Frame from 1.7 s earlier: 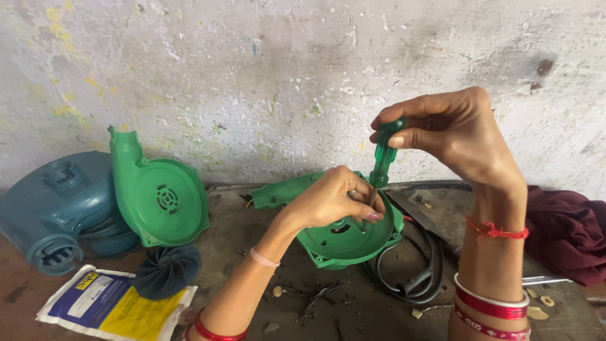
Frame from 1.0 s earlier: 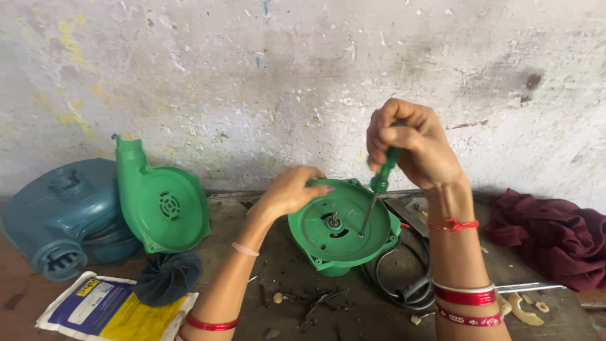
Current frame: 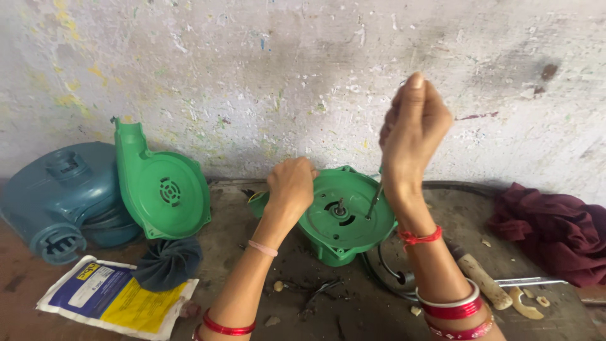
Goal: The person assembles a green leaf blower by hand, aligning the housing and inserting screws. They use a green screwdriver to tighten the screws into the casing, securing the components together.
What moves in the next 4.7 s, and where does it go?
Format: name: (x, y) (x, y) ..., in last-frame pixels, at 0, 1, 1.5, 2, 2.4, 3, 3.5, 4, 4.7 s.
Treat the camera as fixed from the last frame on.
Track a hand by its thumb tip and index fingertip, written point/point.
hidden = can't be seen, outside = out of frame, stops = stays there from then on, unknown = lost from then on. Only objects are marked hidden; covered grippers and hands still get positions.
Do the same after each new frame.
green-handled screwdriver: (381, 188) (364, 156) (382, 159) (392, 156) (392, 154) (431, 121) (438, 127) (433, 129) (430, 130)
long silver screw: (251, 267) (251, 267) (251, 267) (251, 267) (251, 267) (251, 267) (253, 264) (285, 242) (339, 236)
left hand: (316, 172)/(308, 176) (311, 175)/(302, 181) (373, 180)/(385, 168) (336, 178)/(328, 163) (323, 184)/(308, 182) (231, 172)/(230, 171) (245, 275)/(234, 266) (273, 242)/(272, 236) (333, 220)/(332, 222)
right hand: (416, 77)/(396, 111) (349, 123)/(340, 106) (381, 126)/(368, 106) (402, 121)/(389, 100) (400, 127)/(393, 100) (455, 89)/(461, 64) (458, 96)/(465, 72) (449, 96)/(453, 74) (448, 98)/(451, 77)

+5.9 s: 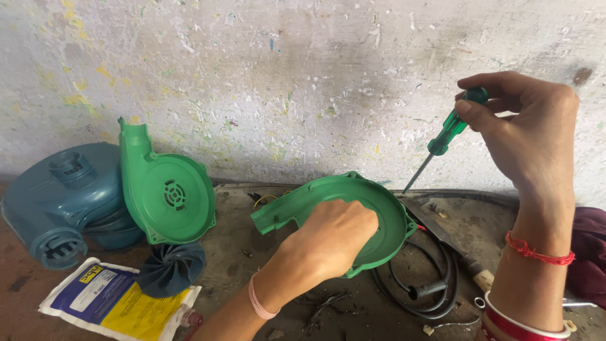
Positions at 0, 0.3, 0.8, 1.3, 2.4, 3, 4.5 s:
green-handled screwdriver: (443, 138) (444, 138) (443, 139) (453, 121) (452, 119) (448, 120) (378, 165)
left hand: (342, 235)/(347, 236) (344, 240)/(343, 239) (344, 243)/(352, 239) (346, 250)/(340, 239) (349, 250)/(338, 236) (347, 249)/(347, 242) (351, 225)/(360, 213)
right hand: (462, 105)/(467, 81) (462, 105)/(467, 81) (460, 105)/(464, 83) (481, 86)/(489, 61) (487, 84)/(498, 56) (477, 82)/(488, 60) (394, 122)/(388, 99)

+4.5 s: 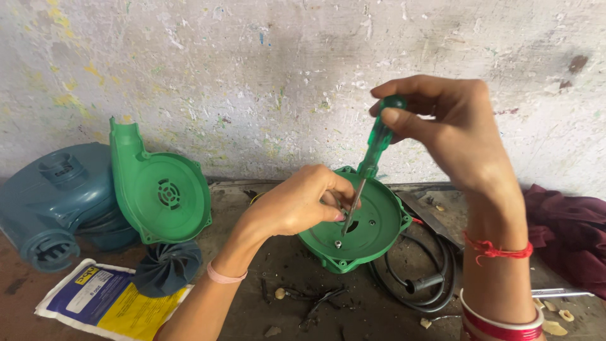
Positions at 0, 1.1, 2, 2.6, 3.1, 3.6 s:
green-handled screwdriver: (371, 159) (361, 167) stops
right hand: (386, 115)/(380, 92) (380, 123)/(365, 99) stops

